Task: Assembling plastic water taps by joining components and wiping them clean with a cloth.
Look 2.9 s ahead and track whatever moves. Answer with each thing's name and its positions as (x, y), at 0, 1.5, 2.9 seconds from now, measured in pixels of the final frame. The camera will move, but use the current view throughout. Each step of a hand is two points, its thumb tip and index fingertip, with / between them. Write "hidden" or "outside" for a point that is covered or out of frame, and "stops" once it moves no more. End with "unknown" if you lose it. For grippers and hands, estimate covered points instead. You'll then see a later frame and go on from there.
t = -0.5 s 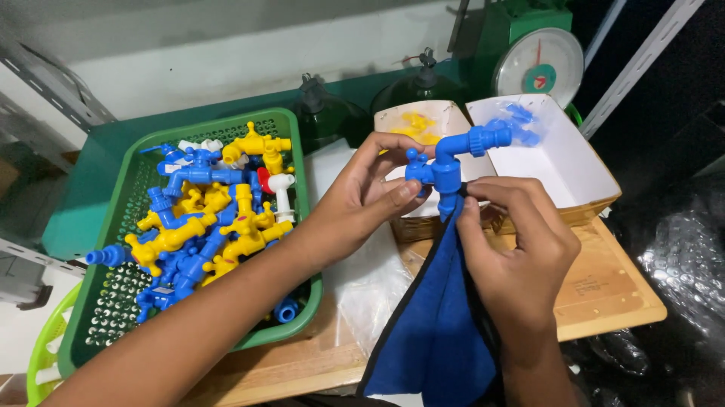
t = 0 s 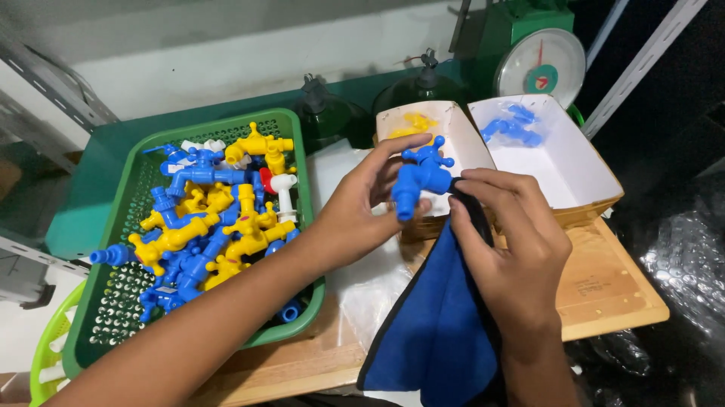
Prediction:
blue plastic water tap: (421, 179) (424, 179) (435, 190)
blue cloth with black trim: (436, 317) (418, 312) (425, 332)
left hand: (432, 208)/(431, 141) (423, 197)/(419, 123) (431, 217)/(437, 164)
right hand: (455, 194)/(460, 184) (438, 191)/(433, 180) (455, 216)/(478, 244)

